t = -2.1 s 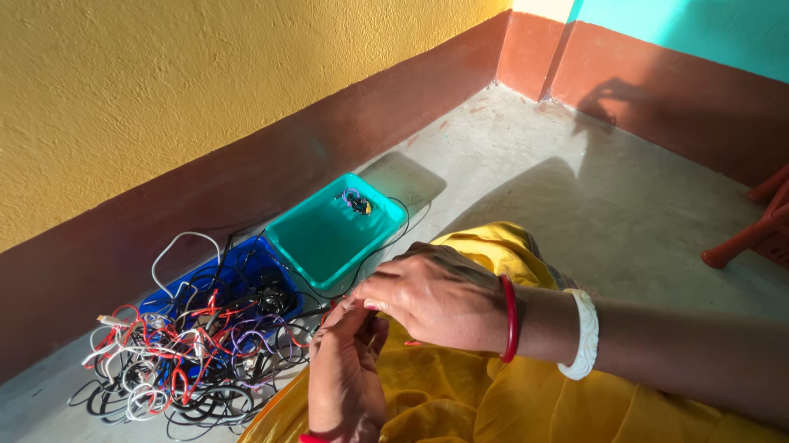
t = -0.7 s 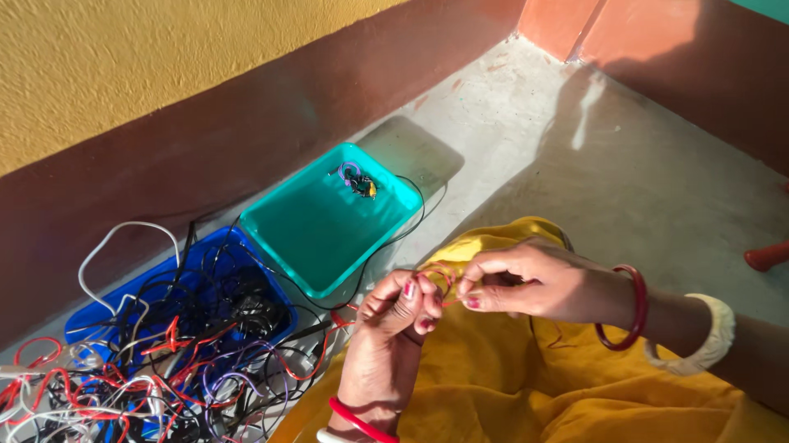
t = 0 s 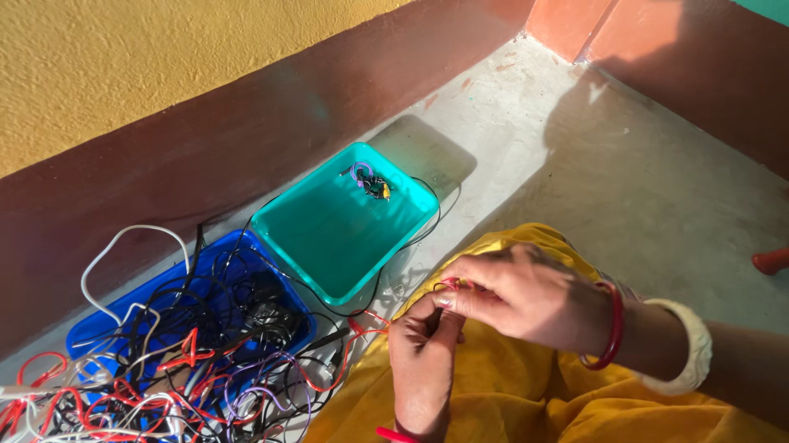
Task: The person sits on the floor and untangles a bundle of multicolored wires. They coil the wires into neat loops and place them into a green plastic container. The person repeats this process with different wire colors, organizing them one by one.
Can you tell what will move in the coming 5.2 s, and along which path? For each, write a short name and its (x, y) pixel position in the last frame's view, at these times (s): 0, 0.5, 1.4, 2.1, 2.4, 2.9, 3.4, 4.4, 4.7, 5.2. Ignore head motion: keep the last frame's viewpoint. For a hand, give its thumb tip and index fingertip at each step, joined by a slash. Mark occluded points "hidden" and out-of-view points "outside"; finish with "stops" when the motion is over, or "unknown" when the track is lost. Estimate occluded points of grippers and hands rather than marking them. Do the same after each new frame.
thin red wire: (446, 287) (421, 265) (414, 269) (461, 287) (440, 281) (461, 313) (438, 280) (449, 278) (447, 282) (449, 287)
left hand: (461, 302)/(469, 295) (411, 283)/(423, 270) (392, 282)/(407, 277) (453, 294)/(467, 295) (433, 293)/(449, 295) (437, 296)/(449, 309) (409, 290)/(422, 298) (431, 290)/(440, 291) (426, 289)/(437, 291) (443, 304)/(447, 284)
right hand: (457, 305)/(451, 290) (443, 298)/(430, 278) (444, 315)/(438, 283) (465, 263)/(465, 266) (455, 286)/(450, 278) (446, 297)/(427, 240) (479, 352)/(430, 248) (463, 289)/(452, 278) (461, 296)/(454, 283) (470, 295)/(465, 286)

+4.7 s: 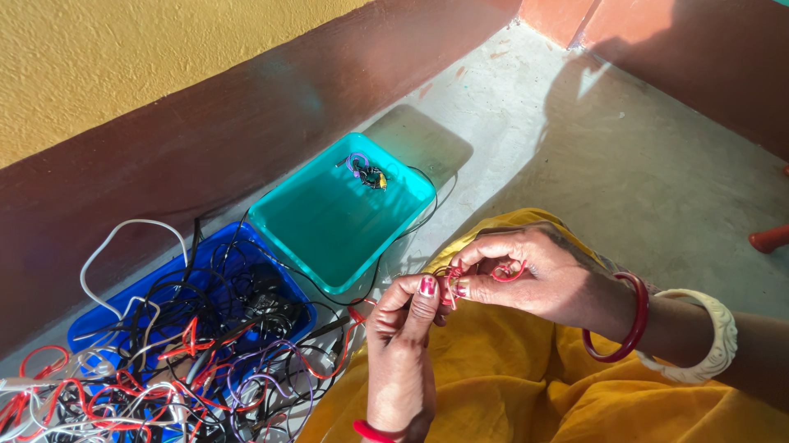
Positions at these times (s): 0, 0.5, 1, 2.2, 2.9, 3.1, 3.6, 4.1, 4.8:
thin red wire: (451, 277) (453, 282) (450, 281) (427, 275) (422, 273) (433, 275) (482, 307) (476, 309) (470, 293)
left hand: (429, 287)/(441, 288) (448, 302)/(451, 280) (432, 294)/(439, 282) (401, 285)/(414, 274) (402, 284)/(414, 271) (405, 282)/(420, 273) (468, 304)/(480, 304) (463, 297)/(476, 293) (452, 290)/(438, 274)
right hand: (466, 291)/(457, 277) (475, 289)/(470, 279) (476, 275)/(465, 282) (486, 313)/(444, 262) (470, 333)/(446, 308) (483, 267)/(467, 262) (473, 276)/(475, 256) (473, 290)/(459, 264) (481, 284)/(467, 245)

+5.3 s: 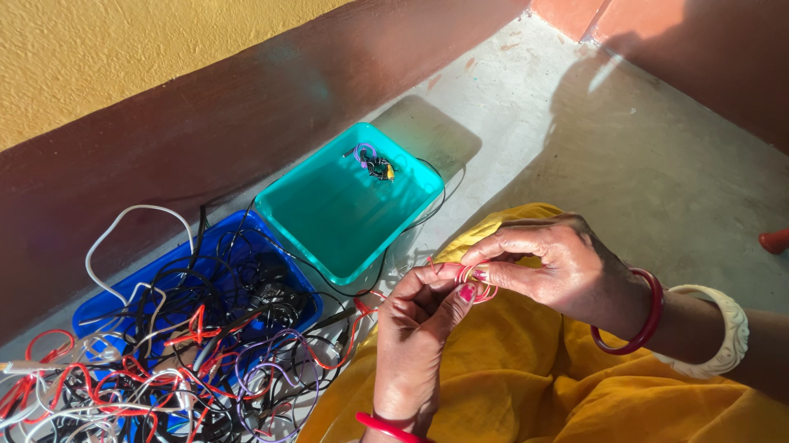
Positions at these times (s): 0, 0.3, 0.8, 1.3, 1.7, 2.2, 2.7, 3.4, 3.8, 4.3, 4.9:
thin red wire: (477, 284) (471, 282) (469, 283) (474, 293) (473, 280) (469, 273) (456, 279) (462, 276) (466, 279) (464, 277) (471, 279)
left hand: (467, 294)/(461, 272) (461, 290)/(428, 269) (453, 288)/(450, 268) (454, 293)/(435, 276) (462, 286)/(439, 267) (470, 291)/(456, 287) (450, 291)/(441, 268) (451, 284)/(445, 277) (457, 286)/(470, 275) (449, 286)/(456, 271) (456, 287)/(463, 274)
right hand: (483, 272)/(471, 259) (480, 275)/(467, 262) (478, 276)/(469, 274) (480, 279)/(468, 280) (487, 270)/(472, 261) (490, 266)/(476, 254) (485, 279)/(469, 269) (487, 274)/(470, 263) (486, 269)/(470, 262) (485, 272)/(470, 258) (485, 271)/(479, 264)

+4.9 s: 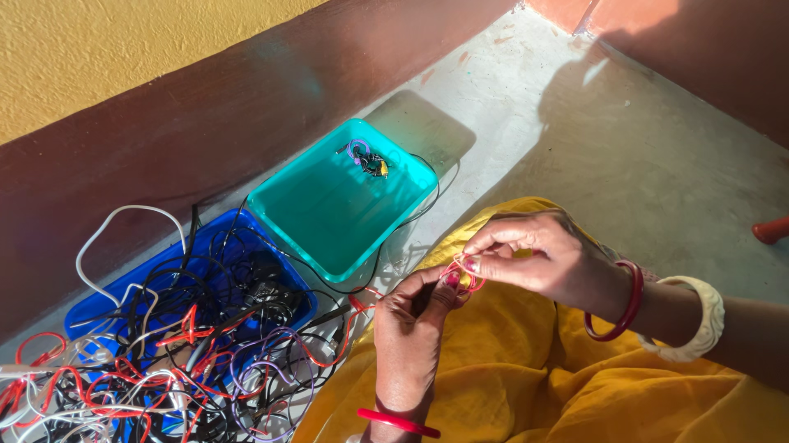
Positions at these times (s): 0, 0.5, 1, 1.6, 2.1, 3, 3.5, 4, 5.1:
thin red wire: (465, 276) (479, 289) (473, 293) (474, 289) (464, 288) (472, 291) (469, 292) (470, 300) (469, 315)
left hand: (450, 283)/(456, 270) (463, 293)/(471, 279) (458, 290)/(457, 278) (461, 290)/(462, 275) (451, 282)/(449, 270) (466, 288)/(468, 264) (457, 280)/(450, 271) (459, 286)/(454, 276) (464, 295)/(461, 286)
right hand: (479, 267)/(473, 260) (488, 251)/(472, 253) (478, 276)/(463, 266) (489, 269)/(480, 263) (483, 269)/(464, 270) (485, 277)/(477, 260) (477, 273)/(463, 270) (473, 286)/(469, 277) (467, 302)/(463, 290)

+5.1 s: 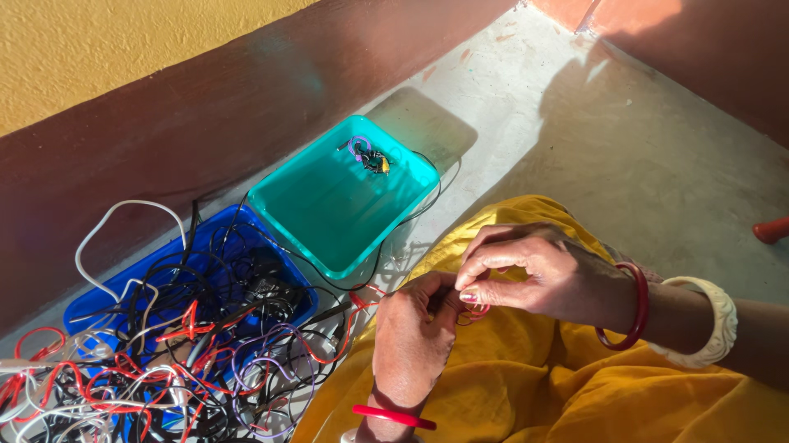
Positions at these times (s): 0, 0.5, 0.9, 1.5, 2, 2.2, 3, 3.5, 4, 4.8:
thin red wire: (472, 309) (482, 297) (479, 279) (462, 275) (467, 280) (468, 284) (482, 294) (473, 297) (470, 274) (463, 276)
left hand: (467, 290)/(464, 281) (466, 292)/(476, 273) (453, 293)/(463, 262) (450, 282)/(445, 268) (465, 285)/(470, 280) (453, 284)/(465, 276) (471, 297)/(473, 284) (465, 284)/(458, 283) (464, 275)/(457, 259) (439, 268)/(458, 262)
right hand: (470, 296)/(466, 285) (490, 256)/(486, 277) (487, 254)/(483, 273) (471, 282)/(466, 272) (482, 272)/(472, 256) (476, 274)/(469, 259) (487, 275)/(477, 273) (479, 283)/(469, 273) (480, 263)/(470, 252) (485, 266)/(469, 255)

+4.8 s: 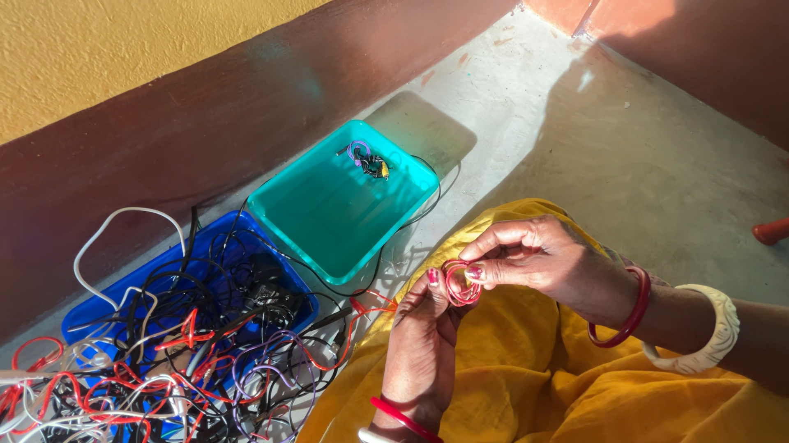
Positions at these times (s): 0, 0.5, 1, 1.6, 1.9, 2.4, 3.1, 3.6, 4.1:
thin red wire: (461, 283) (461, 273) (454, 271) (467, 276) (470, 275) (467, 276) (459, 275) (438, 220) (398, 181)
left hand: (437, 276)/(456, 269) (460, 281)/(468, 271) (446, 276)/(454, 267) (461, 279)/(466, 265) (436, 270)/(455, 273) (449, 277)/(458, 273) (453, 271)/(459, 268) (311, 261)/(322, 259) (311, 265)/(323, 259)
right hand: (483, 273)/(467, 262) (491, 269)/(472, 253) (491, 249)/(469, 248) (490, 256)/(475, 261) (490, 254)/(476, 260) (489, 258)/(473, 258) (489, 260)/(474, 258) (460, 215)/(456, 212) (419, 177)/(418, 174)

